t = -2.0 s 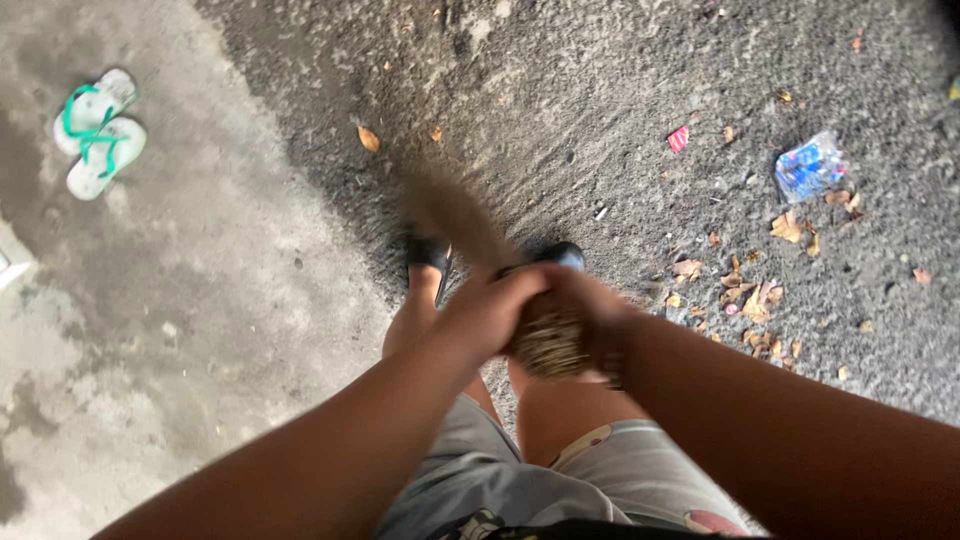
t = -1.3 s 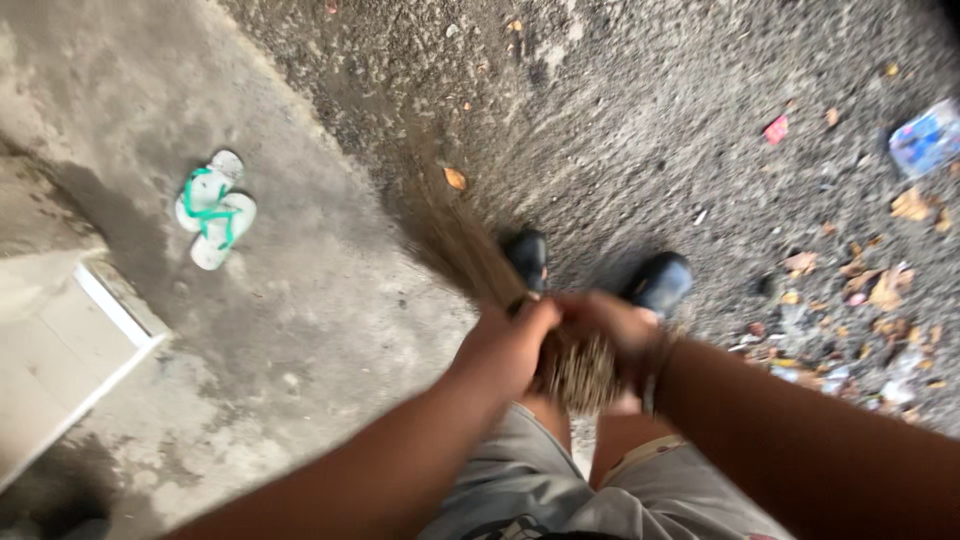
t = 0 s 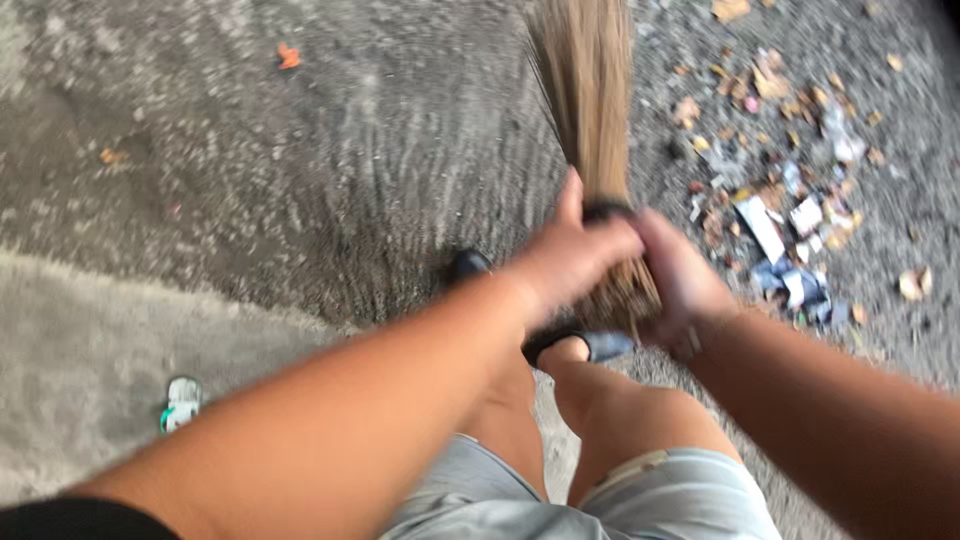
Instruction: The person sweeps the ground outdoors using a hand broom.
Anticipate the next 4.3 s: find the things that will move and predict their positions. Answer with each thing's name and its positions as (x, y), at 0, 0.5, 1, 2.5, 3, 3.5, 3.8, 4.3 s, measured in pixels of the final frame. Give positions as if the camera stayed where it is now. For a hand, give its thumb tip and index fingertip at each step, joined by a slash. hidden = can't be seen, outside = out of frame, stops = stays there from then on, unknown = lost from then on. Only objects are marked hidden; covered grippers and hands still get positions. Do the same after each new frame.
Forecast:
stick hand broom: (600, 158) (654, 242) (894, 374) (922, 374) (815, 187) (954, 335) (899, 176) outside
left hand: (634, 240)/(564, 176) (660, 299)/(634, 279) (818, 399)/(772, 359) (655, 321)/(645, 327) (712, 252)/(697, 260) (636, 171)/(628, 177) (661, 163)/(652, 167) (648, 174)/(640, 182)
right hand: (630, 210)/(583, 227) (641, 276)/(604, 280) (864, 438)/(816, 413) (872, 407)/(870, 380) (829, 240)/(781, 216) (901, 349)/(882, 354) (876, 194)/(840, 208) outside/(941, 294)

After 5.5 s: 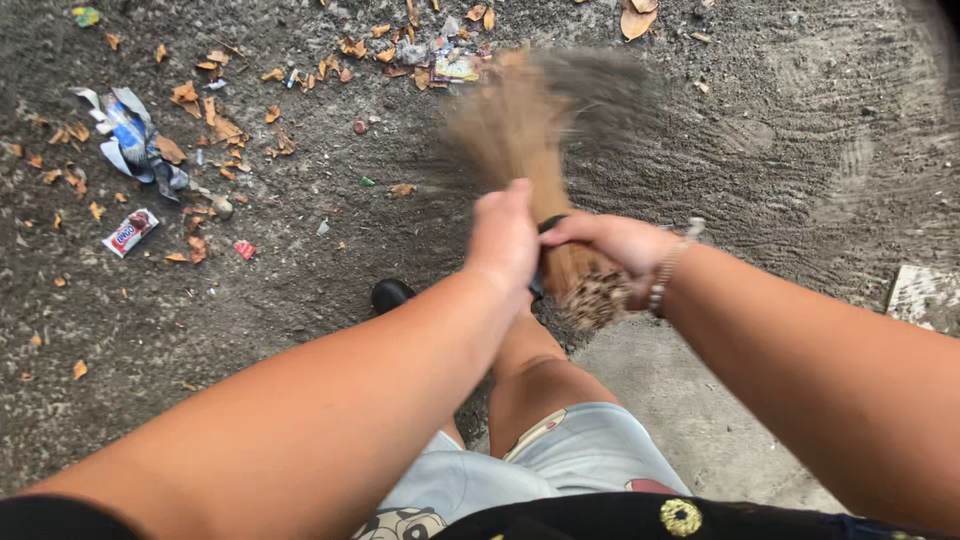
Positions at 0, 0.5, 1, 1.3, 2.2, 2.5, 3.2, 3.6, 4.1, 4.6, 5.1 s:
stick hand broom: (540, 187) (711, 84) (516, 113) (670, 41) outside outside outside outside outside outside outside
left hand: (523, 183)/(541, 201) (503, 194)/(510, 190) (496, 193)/(504, 186) (498, 139)/(497, 141) (429, 104)/(437, 110) (548, 34)/(556, 37) outside outside outside outside outside
right hand: (551, 234)/(543, 250) (722, 140)/(706, 127) (579, 158)/(556, 141) (691, 122)/(682, 87) outside outside outside outside outside outside outside

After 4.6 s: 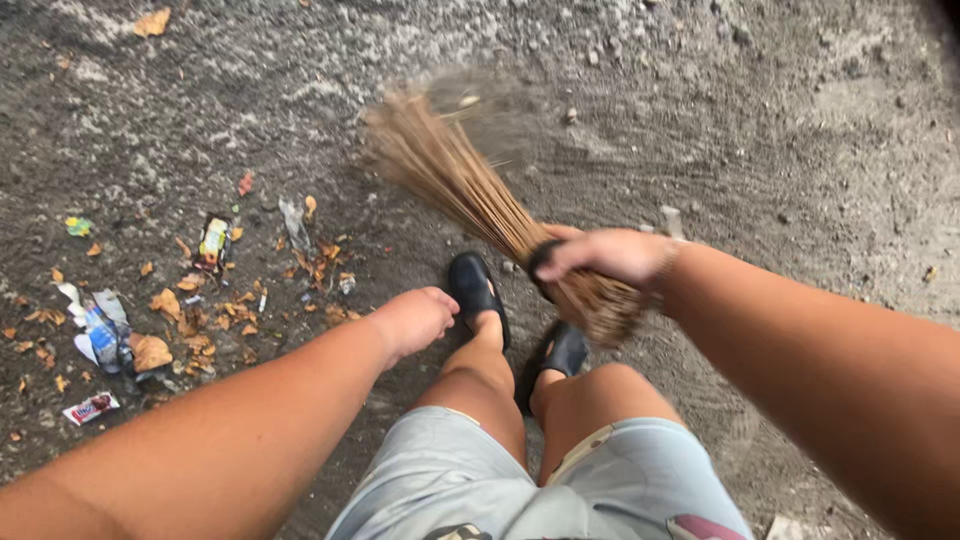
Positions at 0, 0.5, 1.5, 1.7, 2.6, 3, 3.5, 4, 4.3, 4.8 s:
stick hand broom: (498, 218) (820, 38) outside outside outside outside outside outside outside outside
left hand: (451, 318)/(462, 313) (476, 211)/(484, 212) (529, 161)/(534, 162) (546, 143)/(552, 147) outside outside/(409, 21) outside outside outside outside
right hand: (542, 273)/(516, 245) (792, 71)/(789, 96) (907, 18)/(912, 32) outside/(807, 12) outside outside outside outside outside outside

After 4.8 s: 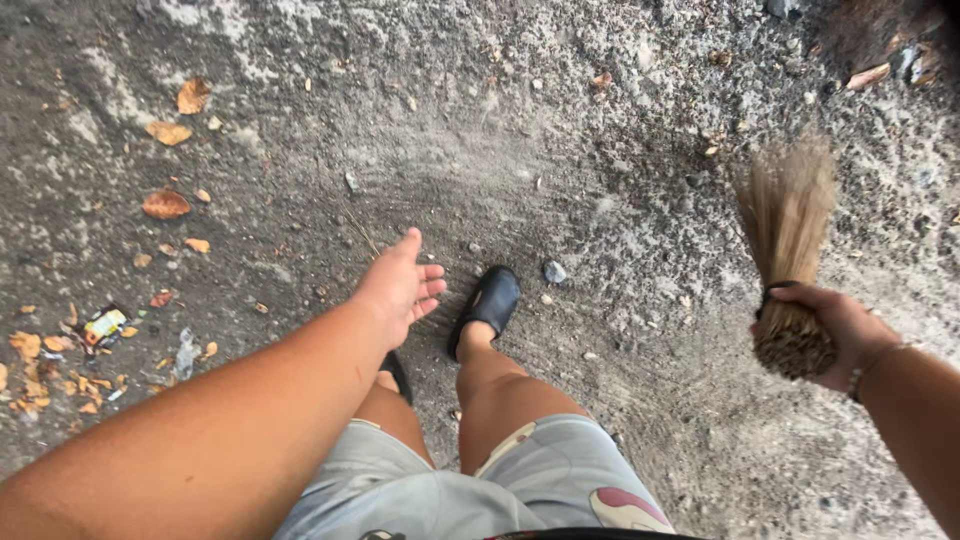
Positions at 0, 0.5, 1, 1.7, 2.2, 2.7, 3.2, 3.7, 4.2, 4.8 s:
stick hand broom: (789, 258) (510, 219) (780, 196) (776, 98) (949, 84) outside (768, 9) outside outside outside
left hand: (413, 232)/(422, 246) (419, 168)/(429, 192) (379, 120)/(385, 143) (554, 81)/(545, 104) (670, 88)/(654, 110) (690, 81)/(670, 102) (638, 95)/(634, 102) outside/(561, 19) outside outside
right hand: (765, 291)/(759, 292) (557, 272)/(538, 256) (757, 198)/(751, 213) (810, 179)/(796, 174) (949, 119)/(943, 133) outside (866, 54)/(788, 67) outside outside outside

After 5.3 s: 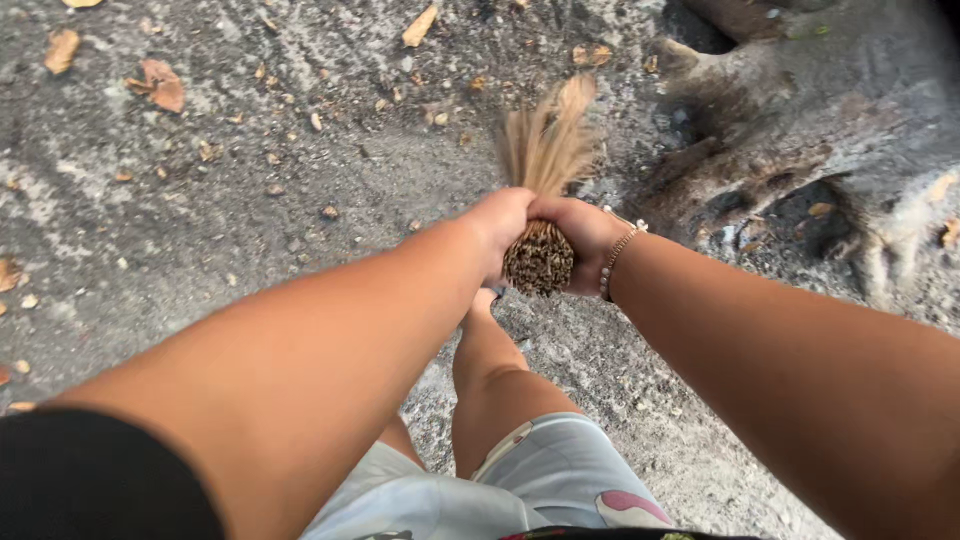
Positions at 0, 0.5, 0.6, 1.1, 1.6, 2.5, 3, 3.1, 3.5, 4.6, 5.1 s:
stick hand broom: (543, 183) (592, 245) (574, 250) (380, 293) (325, 318) (413, 185) (559, 65) (474, 33) (461, 2) outside outside
left hand: (543, 205)/(562, 221) (529, 254)/(519, 269) (539, 256)/(532, 276) (424, 313)/(442, 313) (382, 324)/(405, 321) (477, 203)/(451, 222) (585, 86)/(606, 105) (512, 59)/(540, 71) (493, 47)/(501, 71) outside outside
right hand: (523, 211)/(507, 227) (598, 294)/(579, 279) (566, 289)/(551, 277) (425, 347)/(404, 306) (379, 351)/(372, 315) (479, 221)/(440, 206) (554, 83)/(532, 103) (491, 68)/(472, 86) (471, 58)/(460, 49) outside outside

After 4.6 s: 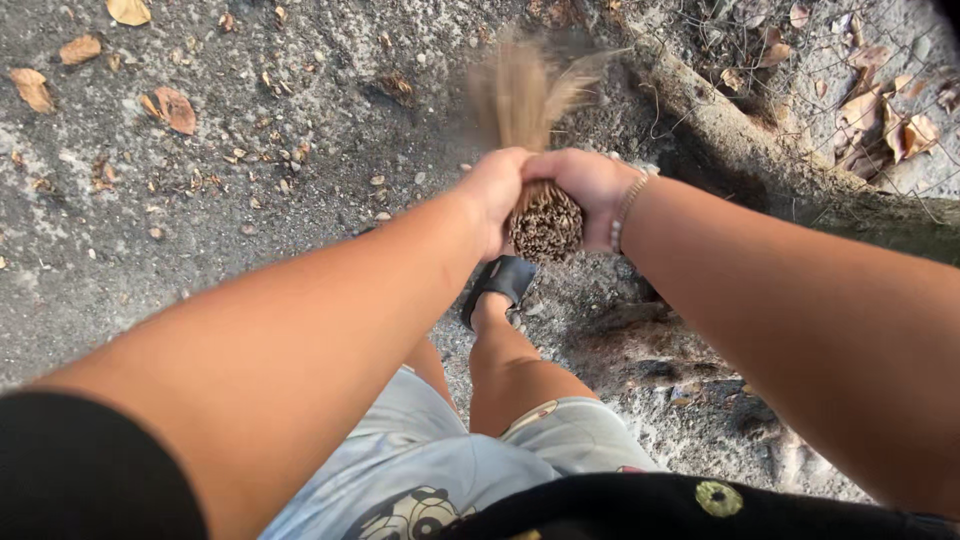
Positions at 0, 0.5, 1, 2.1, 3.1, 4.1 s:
stick hand broom: (533, 143) (548, 74) (542, 10) outside outside outside
left hand: (546, 155)/(564, 173) (550, 92)/(574, 115) (549, 10)/(557, 38) outside outside outside
right hand: (516, 172)/(503, 194) (518, 104)/(502, 122) (548, 55)/(535, 50) outside outside outside

